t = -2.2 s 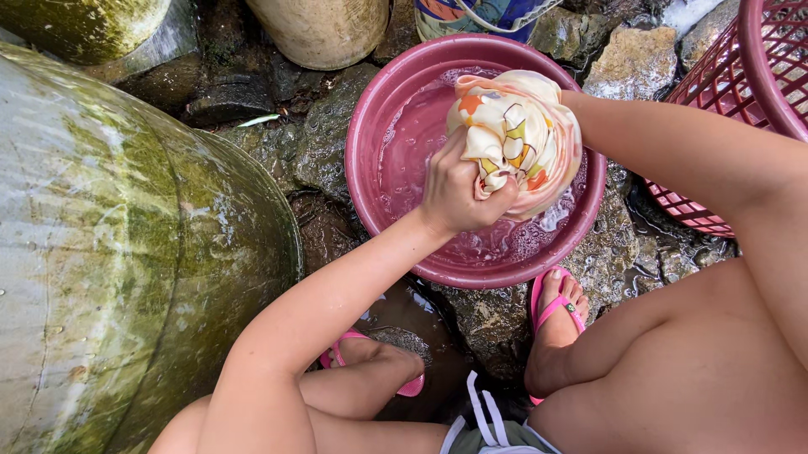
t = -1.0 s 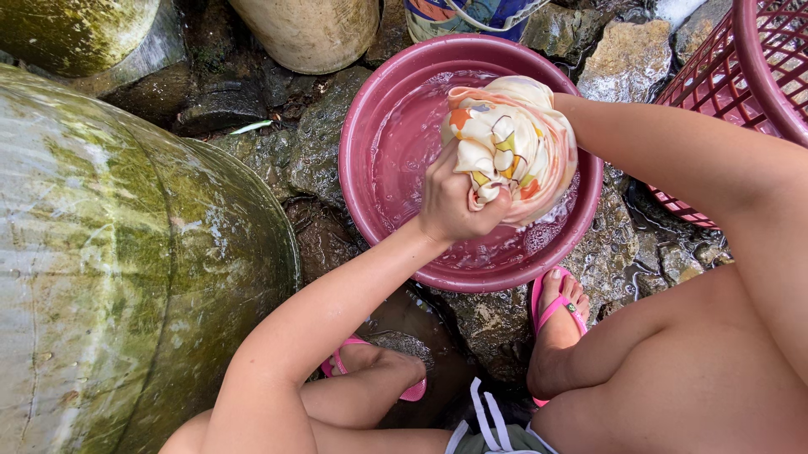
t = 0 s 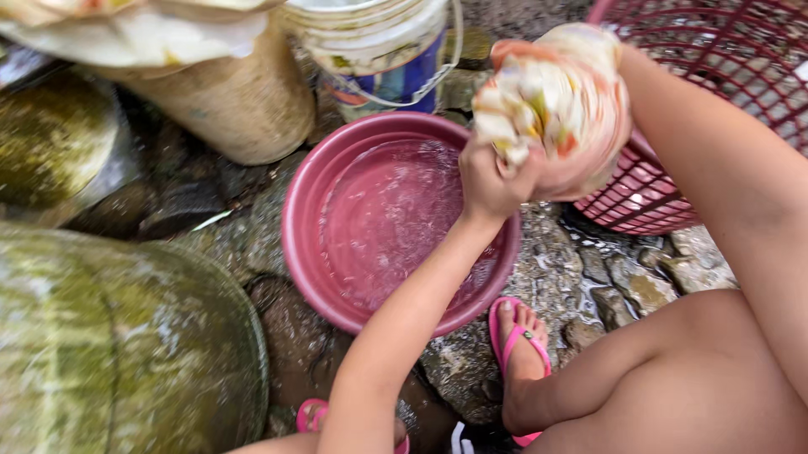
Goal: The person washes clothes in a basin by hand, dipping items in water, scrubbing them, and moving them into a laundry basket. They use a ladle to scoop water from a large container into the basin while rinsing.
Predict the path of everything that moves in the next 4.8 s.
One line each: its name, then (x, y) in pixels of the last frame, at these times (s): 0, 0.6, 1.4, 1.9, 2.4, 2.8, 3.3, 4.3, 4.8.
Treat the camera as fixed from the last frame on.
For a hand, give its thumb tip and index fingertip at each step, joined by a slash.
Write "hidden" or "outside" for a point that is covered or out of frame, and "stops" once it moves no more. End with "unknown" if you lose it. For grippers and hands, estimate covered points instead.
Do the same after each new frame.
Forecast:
cream and orange patterned cloth: (555, 111) (671, 109) (634, 151) stops
bundle of blue, peach and pink clothes: hidden hidden hidden outside outside outside (361, 17) (421, 216) (411, 200)
left hand: (535, 149)/(526, 132) (610, 66)/(604, 84) (529, 67)/(508, 45) outside outside outside (414, 83)/(417, 83) (436, 272)/(436, 214) (426, 235)/(424, 202)
right hand: (517, 58)/(509, 72) (729, 59)/(711, 74) (526, 51)/(514, 45) outside outside (345, 18)/outside (377, 21)/(368, 25) (474, 263)/(420, 198) (432, 210)/(407, 186)

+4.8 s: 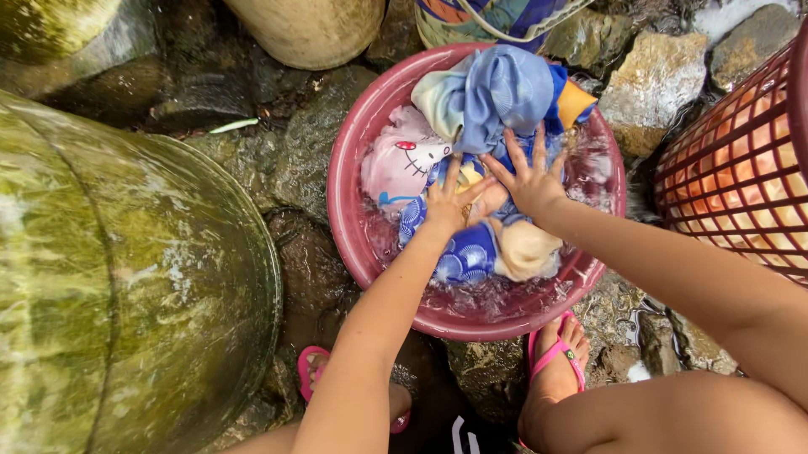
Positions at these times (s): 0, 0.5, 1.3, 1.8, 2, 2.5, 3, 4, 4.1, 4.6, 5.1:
bundle of blue, peach and pink clothes: (480, 170) (480, 206) (515, 181) (487, 195) (481, 181) (487, 160) (494, 201) (504, 187) stops
green and yellow paint can: outside outside outside outside outside outside outside outside outside (28, 248) outside
dark gray plastic ladle: hidden hidden hidden hidden hidden hidden hidden hidden outside outside (18, 402)
left hand: (483, 215)/(495, 176) (484, 216)/(486, 200) (408, 147)/(419, 128) (490, 271)/(473, 189) (483, 243)/(465, 181) (478, 205)/(465, 186) (471, 169)/(457, 124) outside outside (5, 219)/outside (39, 345)/(44, 318)
right hand: (503, 189)/(482, 152) (531, 224)/(517, 204) (662, 128)/(636, 73) (532, 258)/(498, 195) (521, 213)/(505, 176) (496, 230)/(511, 214) (532, 199)/(535, 141) outside outside (50, 197)/(64, 159) (35, 212)/(49, 173)

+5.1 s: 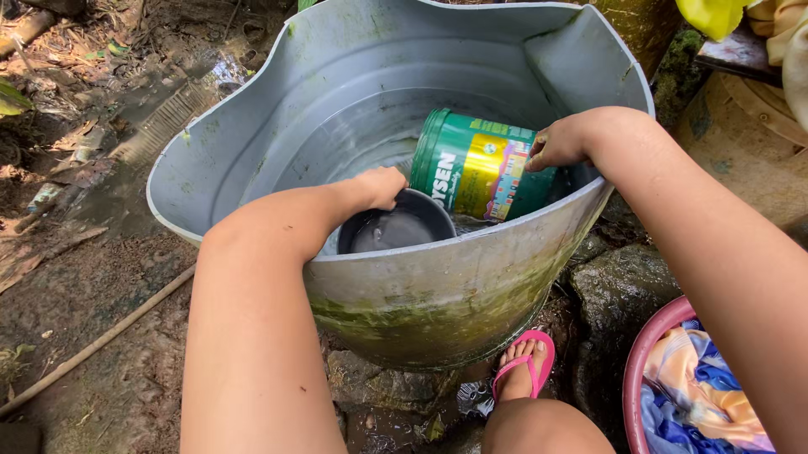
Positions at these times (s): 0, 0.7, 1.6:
green and yellow paint can: (482, 168) (485, 142) (480, 139)
dark gray plastic ladle: (396, 230) (456, 217) (533, 40)
left hand: (390, 205)/(402, 194) (425, 192)/(430, 184) (443, 9)/(425, 30)
right hand: (529, 172)/(532, 155) (538, 184)/(523, 126) (646, 13)/(653, 30)

